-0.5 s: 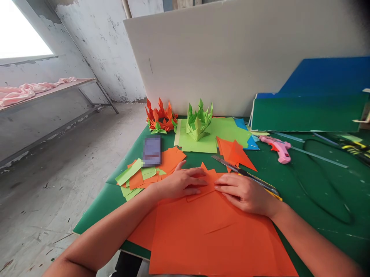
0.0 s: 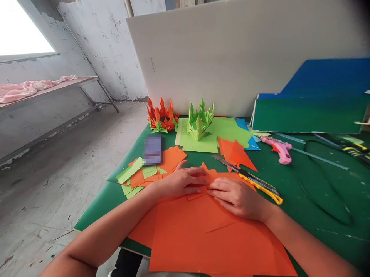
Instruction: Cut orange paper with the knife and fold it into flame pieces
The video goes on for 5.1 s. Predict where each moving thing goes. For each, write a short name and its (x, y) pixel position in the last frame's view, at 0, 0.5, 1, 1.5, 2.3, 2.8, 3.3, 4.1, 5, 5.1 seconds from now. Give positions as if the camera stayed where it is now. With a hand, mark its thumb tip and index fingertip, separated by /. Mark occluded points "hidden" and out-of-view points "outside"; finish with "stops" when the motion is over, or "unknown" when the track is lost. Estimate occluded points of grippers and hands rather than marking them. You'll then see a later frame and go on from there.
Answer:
yellow and black utility knife: (245, 174) (245, 174) (245, 174) (239, 171) (240, 178) (238, 181) (237, 183) (219, 189) (231, 169) (221, 166)
left hand: (202, 190)/(210, 188) (202, 188)/(209, 188) (202, 194)/(210, 186) (200, 194)/(207, 180) (198, 184)/(208, 179) (195, 177)/(209, 179) (197, 177)/(208, 179) (196, 178)/(208, 179) (200, 194)/(209, 173) (196, 188)/(208, 172)
right hand: (217, 197)/(205, 195) (201, 210)/(190, 202) (224, 188)/(227, 198) (235, 171)/(236, 171) (231, 179)/(219, 179) (230, 182)/(218, 182) (230, 185)/(218, 186) (216, 192)/(204, 191) (228, 172)/(219, 166) (223, 176)/(216, 167)

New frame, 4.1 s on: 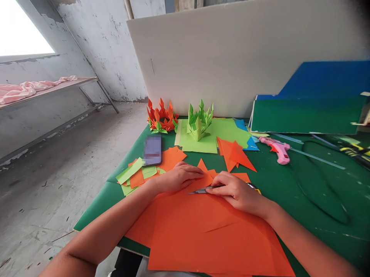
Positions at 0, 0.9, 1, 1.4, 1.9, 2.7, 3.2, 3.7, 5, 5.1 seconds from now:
yellow and black utility knife: (219, 189) (230, 169) (221, 165) (241, 171) stops
folded orange paper triangle: (205, 175) (204, 176) (204, 175) (207, 171) (232, 151) (235, 154) stops
small orange paper strip: hidden (201, 185) (200, 183) (190, 175) (187, 156) (174, 155) stops
orange paper rectangle: (209, 209) (209, 209) (209, 209) (209, 209) (209, 209) (209, 202) (211, 197) (227, 207) (210, 194) (210, 193)
left hand: (196, 178)/(208, 179) (199, 194)/(208, 173) (196, 188)/(207, 173) (197, 175)/(203, 170) (182, 157)/(185, 151) (202, 198)/(201, 166) (198, 179)/(202, 161) (187, 162)/(191, 151) (197, 196)/(202, 195) (196, 196)/(202, 195)
right hand: (216, 192)/(203, 192) (227, 172)/(218, 166) (222, 176)/(215, 167) (217, 180)/(212, 168) (239, 163)/(244, 155) (216, 182)/(211, 168) (219, 179)/(218, 159) (226, 184)/(220, 172) (223, 176)/(214, 177) (222, 178)/(213, 178)

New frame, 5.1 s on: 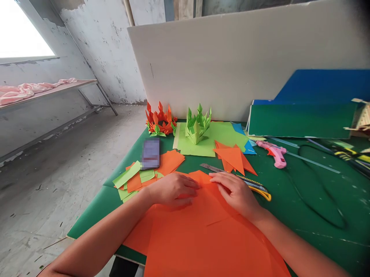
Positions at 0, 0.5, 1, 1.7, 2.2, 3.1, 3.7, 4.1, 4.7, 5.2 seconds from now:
orange paper rectangle: (208, 198) (208, 196) (203, 186) (199, 189) stops
left hand: (194, 201)/(200, 199) (194, 198)/(201, 194) (193, 199)/(201, 194) (192, 201)/(196, 195) (193, 202)/(198, 196) (191, 198)/(197, 194) (191, 198)/(198, 193) (193, 195)/(198, 192) (195, 192)/(198, 190) (194, 191)/(198, 191)
right hand: (220, 182)/(212, 182) (215, 184)/(209, 179) (215, 189)/(205, 186) (211, 200)/(199, 196) (210, 202)/(197, 197) (210, 204)/(198, 199) stops

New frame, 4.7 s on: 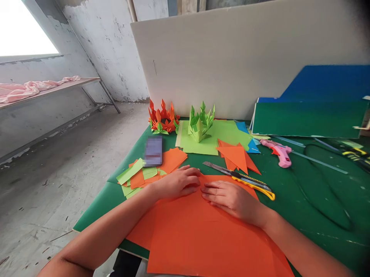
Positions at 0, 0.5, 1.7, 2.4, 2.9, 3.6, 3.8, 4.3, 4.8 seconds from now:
orange paper rectangle: (201, 189) (200, 189) (201, 188) (204, 188) (205, 187) (205, 188) (201, 186) (198, 181) (208, 188)
left hand: (198, 189)/(201, 188) (196, 189)/(200, 188) (202, 194)/(201, 179) (203, 197)/(201, 179) (205, 192)/(204, 174) (202, 177)/(201, 179) (197, 171)/(197, 173) (187, 157)/(184, 159) (199, 172)/(198, 171)
right hand: (213, 202)/(199, 196) (213, 204)/(200, 197) (212, 206)/(199, 196) (209, 189)/(199, 181) (215, 190)/(215, 194) (212, 191)/(209, 191) (213, 191)/(211, 194) (219, 182)/(219, 189) (219, 179)/(219, 179)

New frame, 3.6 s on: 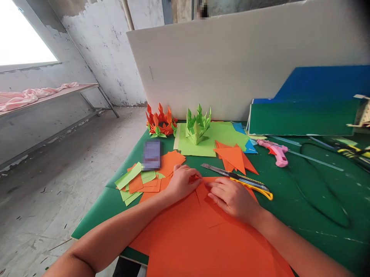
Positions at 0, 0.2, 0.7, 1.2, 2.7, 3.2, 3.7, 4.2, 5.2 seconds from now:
orange paper rectangle: (203, 190) (200, 188) (196, 184) (206, 190) (203, 197) (199, 193) (198, 194) (196, 192) (201, 186)
left hand: (200, 179)/(200, 181) (196, 173)/(195, 176) (185, 159)/(182, 162) (197, 174)/(196, 174) (190, 176)/(195, 180) (197, 185)/(203, 187) (193, 188)/(200, 191) (186, 188)/(203, 192) (199, 185)/(199, 187)
right hand: (211, 193)/(208, 193) (211, 193)/(210, 196) (217, 184)/(217, 190) (217, 181)/(217, 181) (220, 187)/(210, 189) (216, 196)/(205, 194) (212, 199)/(207, 201) (213, 194)/(211, 198) (211, 189)/(215, 196)

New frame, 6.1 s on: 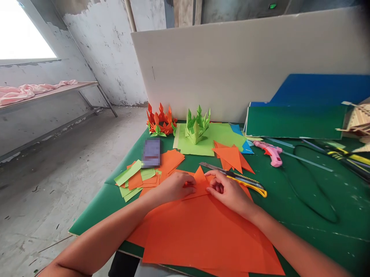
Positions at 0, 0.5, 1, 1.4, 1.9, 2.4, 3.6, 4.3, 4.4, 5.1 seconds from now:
orange paper rectangle: (199, 185) (199, 189) (200, 197) (200, 200) (200, 200) (200, 200) (199, 204) (200, 209) stops
left hand: (195, 189)/(194, 191) (194, 192)/(192, 194) (194, 201)/(190, 206) (195, 206)/(192, 211) (196, 206)/(195, 207) (195, 203)/(199, 202) (188, 214)/(206, 214) (194, 214)/(212, 216) (194, 213)/(212, 215) (196, 216)/(212, 219)
right hand: (210, 188)/(206, 178) (211, 190)/(204, 181) (212, 198)/(204, 192) (212, 200)/(203, 194) (212, 200)/(201, 191) (211, 200)/(202, 194) (211, 202)/(204, 203) (214, 203)/(205, 204) (218, 210)/(207, 210) (227, 213)/(210, 212)

